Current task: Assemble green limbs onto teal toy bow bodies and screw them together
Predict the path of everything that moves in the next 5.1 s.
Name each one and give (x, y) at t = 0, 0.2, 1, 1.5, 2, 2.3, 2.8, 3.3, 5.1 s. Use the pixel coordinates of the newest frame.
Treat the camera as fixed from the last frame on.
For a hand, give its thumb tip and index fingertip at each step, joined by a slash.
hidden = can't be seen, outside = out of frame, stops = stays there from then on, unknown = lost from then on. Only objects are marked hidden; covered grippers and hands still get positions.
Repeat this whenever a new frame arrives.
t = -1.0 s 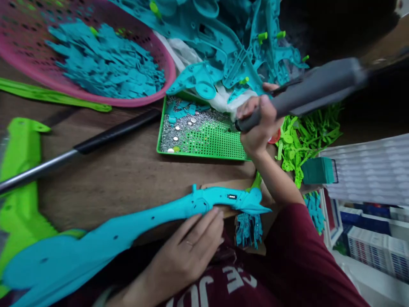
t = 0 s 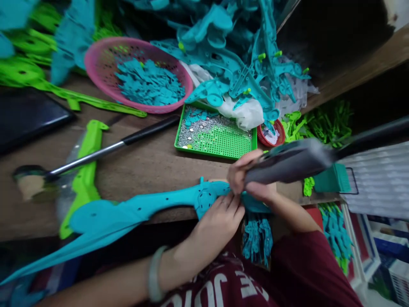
teal toy bow with green limbs: (202, 198) (203, 201) (203, 201) (206, 209) (193, 192) (201, 199) (204, 201) (204, 198) hidden
gray electric screwdriver: (284, 165) (348, 142) (274, 100) (271, 92) (267, 90) (288, 98) (293, 188) (304, 122) (295, 177)
left hand: (232, 213)/(240, 206) (215, 166)/(219, 166) (211, 115)/(198, 122) (232, 185)/(236, 196) (233, 198)/(234, 195) (227, 212)/(238, 196) (231, 217)/(238, 202) (238, 207)/(247, 194) unknown
right hand: (248, 191)/(238, 166) (300, 150)/(299, 137) (251, 104)/(248, 101) (242, 100)/(248, 101) (237, 102)/(241, 104) (265, 98)/(262, 97) (242, 193)/(240, 170) (247, 131)/(229, 126) (260, 197)/(249, 181)

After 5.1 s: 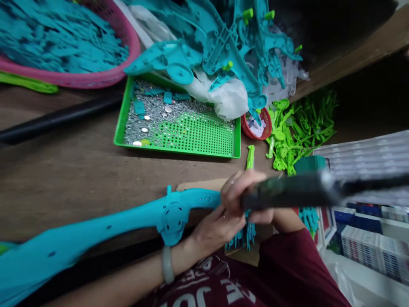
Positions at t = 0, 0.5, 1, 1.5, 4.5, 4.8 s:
teal toy bow with green limbs: hidden (165, 224) (163, 220) (189, 229) (191, 245) (170, 252)
gray electric screwdriver: (288, 192) (269, 83) (339, 98) (289, 138) stops
right hand: (241, 217)/(228, 194) (224, 87)/(220, 84) (295, 95)/(282, 88) (267, 193)/(269, 186) (238, 258)/(239, 234) (240, 269)/(237, 238)

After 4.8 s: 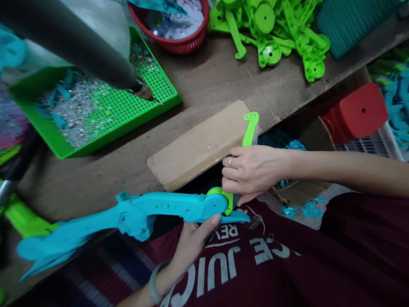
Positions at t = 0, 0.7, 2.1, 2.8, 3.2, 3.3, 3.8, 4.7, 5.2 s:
teal toy bow with green limbs: (133, 217) (133, 218) (143, 196) (147, 195) (159, 194) (158, 191) (166, 194) (66, 218) (127, 195)
gray electric screwdriver: (67, 38) (67, 38) hidden (226, 214) hidden hidden hidden hidden hidden
left hand: (216, 216)/(213, 210) (220, 217)/(219, 213) (227, 174)/(241, 185) (219, 176)/(235, 188) (227, 172)/(242, 184) (227, 168)/(244, 180) (229, 167)/(240, 181) (154, 200)/(169, 197) (202, 180)/(221, 174)
right hand: (233, 208)/(229, 181) (236, 210)/(232, 181) (138, 188)/(138, 157) (175, 215)/(184, 183) (158, 172)/(176, 153) (109, 127)/(131, 114) (4, 28)/(46, 29) unknown

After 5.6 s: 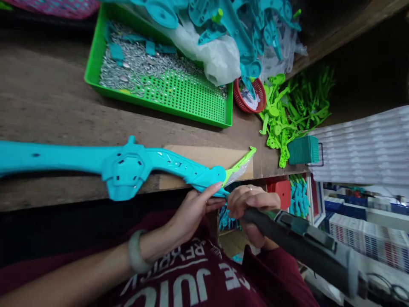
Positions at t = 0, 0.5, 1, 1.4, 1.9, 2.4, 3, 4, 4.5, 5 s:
teal toy bow with green limbs: (126, 171) (145, 170) (79, 201) outside (60, 246) (32, 258) hidden hidden outside (25, 267)
hammer with black grip: (35, 24) (35, 24) (35, 24) (35, 24) outside hidden outside stops
left hand: (225, 183)/(224, 188) (226, 202)/(226, 202) unknown
right hand: (244, 228)/(244, 203) (281, 215)/(254, 185) unknown

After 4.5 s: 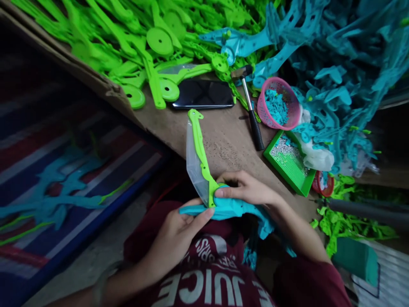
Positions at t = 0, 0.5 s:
teal toy bow with green limbs: (252, 213) (261, 221)
left hand: (215, 207)/(217, 204) (225, 214)/(224, 205)
right hand: (212, 194)/(217, 193) (224, 219)/(222, 200)

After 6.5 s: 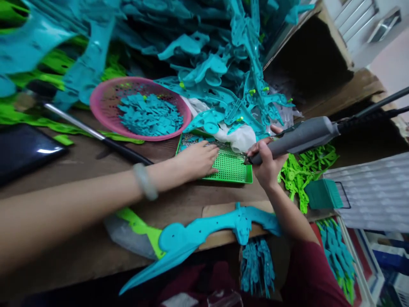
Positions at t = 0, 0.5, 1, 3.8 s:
teal toy bow with green limbs: (238, 222) (238, 222) (235, 222) (189, 242)
gray electric screwdriver: (294, 140) (254, 126) (266, 142) hidden
right hand: (258, 142)/(269, 127) (228, 130)/(234, 124) (231, 151)/(236, 143) unknown

